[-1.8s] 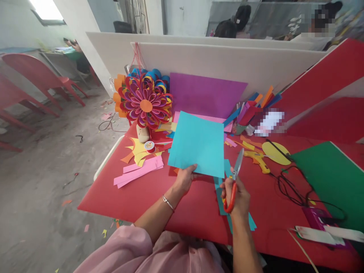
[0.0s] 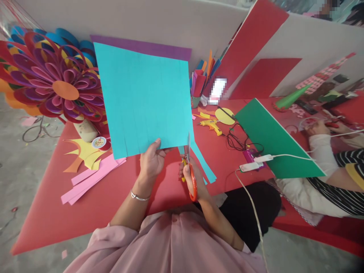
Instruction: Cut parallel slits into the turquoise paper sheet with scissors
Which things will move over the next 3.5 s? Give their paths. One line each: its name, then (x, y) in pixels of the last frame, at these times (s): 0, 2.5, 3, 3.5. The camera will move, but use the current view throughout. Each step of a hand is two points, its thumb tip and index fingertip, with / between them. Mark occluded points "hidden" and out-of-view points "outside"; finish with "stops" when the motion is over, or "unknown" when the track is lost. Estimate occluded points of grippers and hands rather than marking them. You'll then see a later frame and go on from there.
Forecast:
turquoise paper sheet: (147, 99) (148, 107) stops

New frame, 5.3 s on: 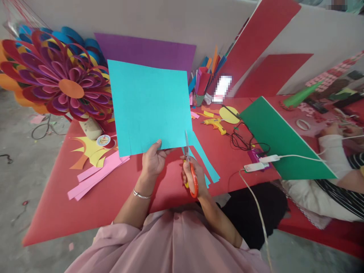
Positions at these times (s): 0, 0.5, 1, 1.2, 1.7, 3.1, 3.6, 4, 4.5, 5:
turquoise paper sheet: (151, 108) (151, 107) (151, 108) (154, 107) (150, 108) (151, 108) (151, 108) (152, 109) (153, 114) (161, 123)
scissors with red and yellow handles: (189, 162) (188, 162) (188, 161) (189, 159) (187, 156) (187, 156) (188, 156) (188, 156) (188, 156) (197, 162)

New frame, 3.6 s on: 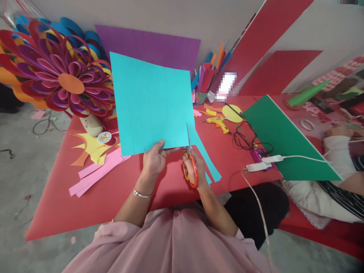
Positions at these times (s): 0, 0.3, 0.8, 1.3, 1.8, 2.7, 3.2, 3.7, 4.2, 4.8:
turquoise paper sheet: (154, 105) (154, 106) (155, 111) (163, 121) (160, 110) (155, 108) (147, 103) (146, 101) (136, 97) (143, 101)
scissors with red and yellow handles: (190, 155) (190, 155) (190, 155) (198, 161) (201, 163) (198, 160) (205, 162) (205, 163) (188, 165) (189, 164)

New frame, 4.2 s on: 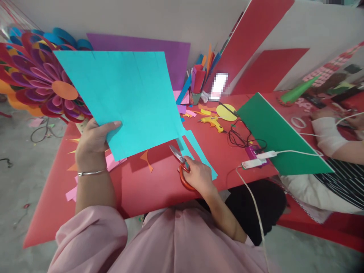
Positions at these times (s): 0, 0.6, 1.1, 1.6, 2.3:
turquoise paper sheet: (129, 101) (136, 104) (135, 102) (128, 98) (132, 101)
right hand: (182, 167)/(185, 159) (215, 134)/(223, 125) (217, 133)/(221, 126) unknown

